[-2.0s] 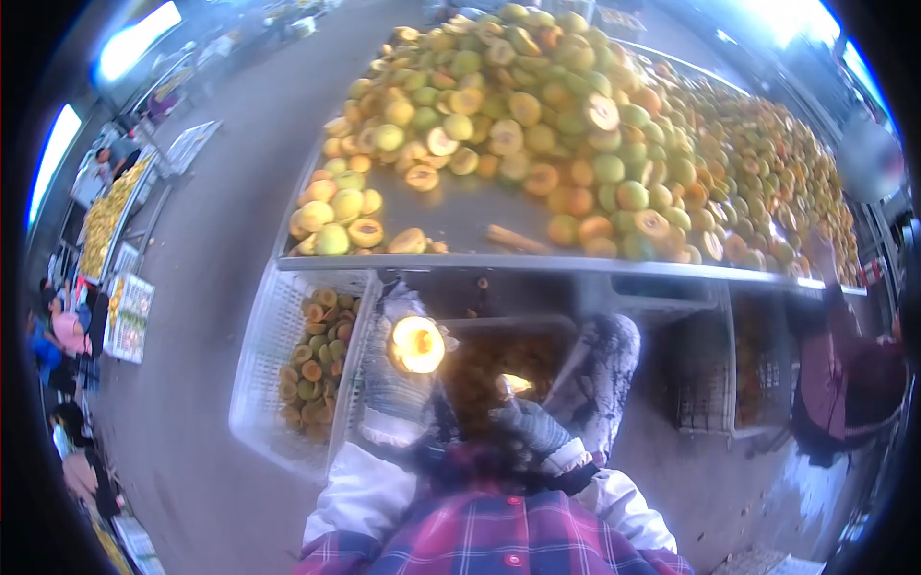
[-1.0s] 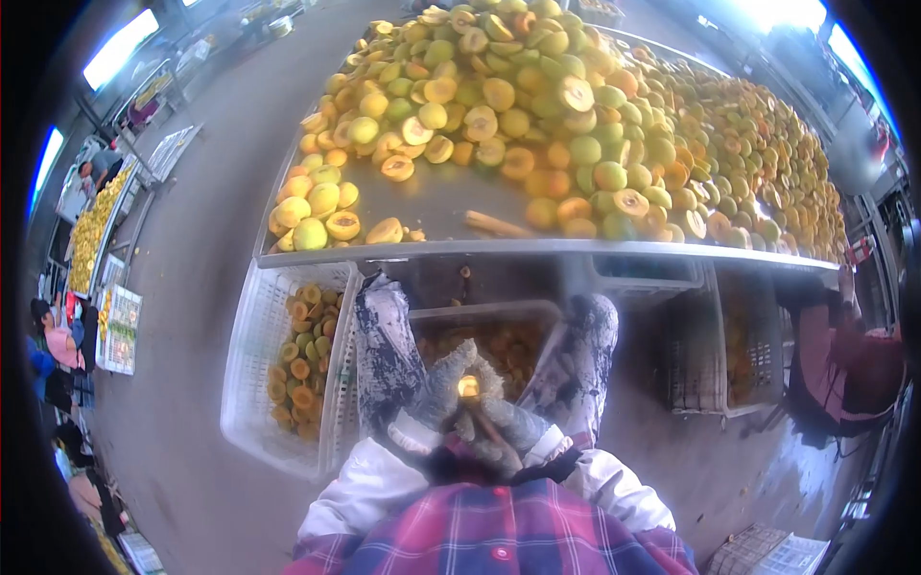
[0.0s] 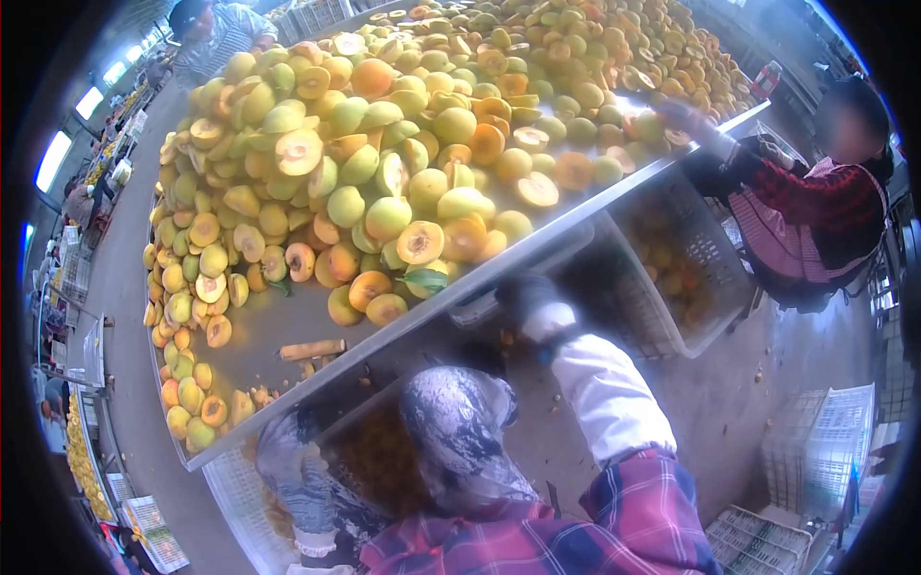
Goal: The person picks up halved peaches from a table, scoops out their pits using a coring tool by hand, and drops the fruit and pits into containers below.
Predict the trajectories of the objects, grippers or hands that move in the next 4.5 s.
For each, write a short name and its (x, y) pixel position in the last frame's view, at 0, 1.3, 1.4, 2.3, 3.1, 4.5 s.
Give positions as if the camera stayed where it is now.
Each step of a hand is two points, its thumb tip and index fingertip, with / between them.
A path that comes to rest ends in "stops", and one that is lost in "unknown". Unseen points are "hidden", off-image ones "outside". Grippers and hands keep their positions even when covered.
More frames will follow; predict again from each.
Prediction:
wooden-handled coring tool: (312, 349) (299, 355) (302, 355) (291, 491) (314, 486) (346, 468)
yellow peach half: (219, 331) (216, 336) (196, 364) (283, 477) (303, 474) (326, 467)
left hand: (313, 447)/(312, 445) (205, 321)/(211, 318) (188, 356)/(197, 342) (267, 469)/(262, 457) (291, 470)/(278, 460) (313, 460)/(311, 452)
right hand: (508, 294)/(503, 277) (314, 355)/(312, 338) (318, 361)/(315, 344) (305, 508)/(290, 481) (326, 507)/(330, 493) (352, 483)/(369, 472)

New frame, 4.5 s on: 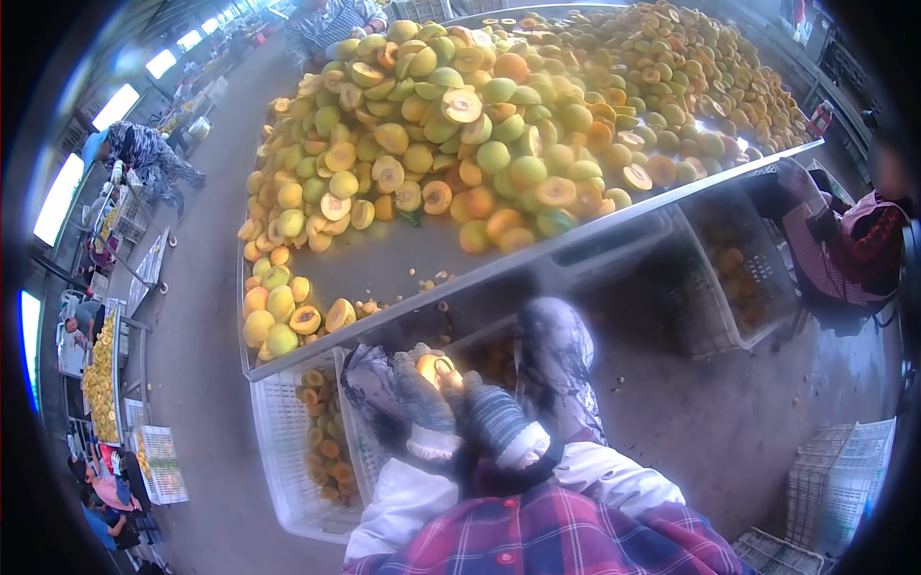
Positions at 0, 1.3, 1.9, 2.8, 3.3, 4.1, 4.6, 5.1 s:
wooden-handled coring tool: (449, 379) (451, 395) (446, 403) hidden hidden (433, 383) (426, 374) (441, 390)
yellow peach half: (319, 240) (319, 240) (319, 240) hidden hidden (414, 352) (425, 365) (431, 375)
left hand: (427, 358)/(424, 353) (399, 328)/(428, 353) (375, 337)/(409, 354) unknown
right hand: (455, 392)/(470, 387) (437, 406)/(435, 411) (440, 436)/(429, 428) unknown

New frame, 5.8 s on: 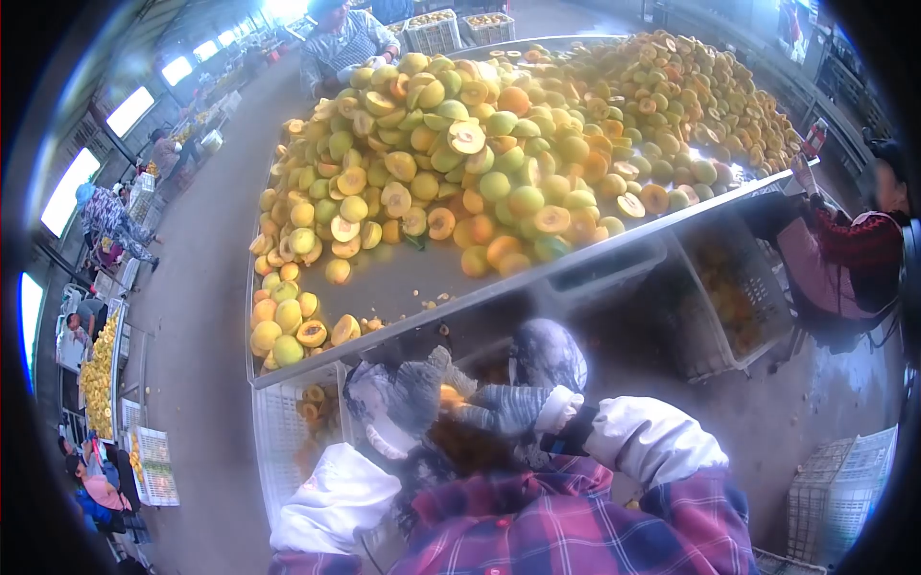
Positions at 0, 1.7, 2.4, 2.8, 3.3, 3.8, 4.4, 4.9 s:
wooden-handled coring tool: (459, 405) hidden (427, 372) (437, 389) (445, 389) (445, 405) (445, 415) (457, 424)
yellow peach half: (337, 270) hidden (413, 369) (425, 380) (435, 382) (435, 390) (434, 403) (349, 426)

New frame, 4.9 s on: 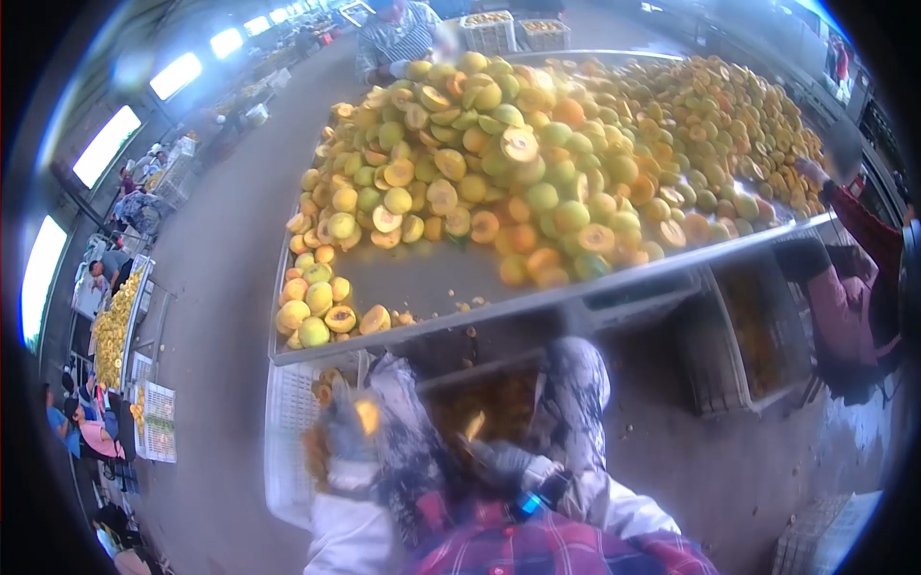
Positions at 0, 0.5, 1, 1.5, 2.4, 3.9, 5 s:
wooden-handled coring tool: (473, 428) (469, 428) (464, 422) (453, 364) (459, 397) (472, 402) (487, 407)
yellow peach half: (386, 218) (383, 207) (383, 257) (419, 375) (447, 387) (469, 396) (495, 401)
left hand: (360, 386)/(360, 383) (390, 215)/(368, 200) (395, 262)/(391, 256) (419, 361)/(413, 344) (434, 375)/(426, 365) (462, 382)/(459, 367) (494, 391)/(488, 374)
right hand: (468, 461)/(462, 445) (464, 445)/(456, 439) (467, 431)/(459, 425) (447, 368)/(439, 352) (458, 420)/(454, 395) (472, 402)/(451, 411) (489, 432)/(479, 434)

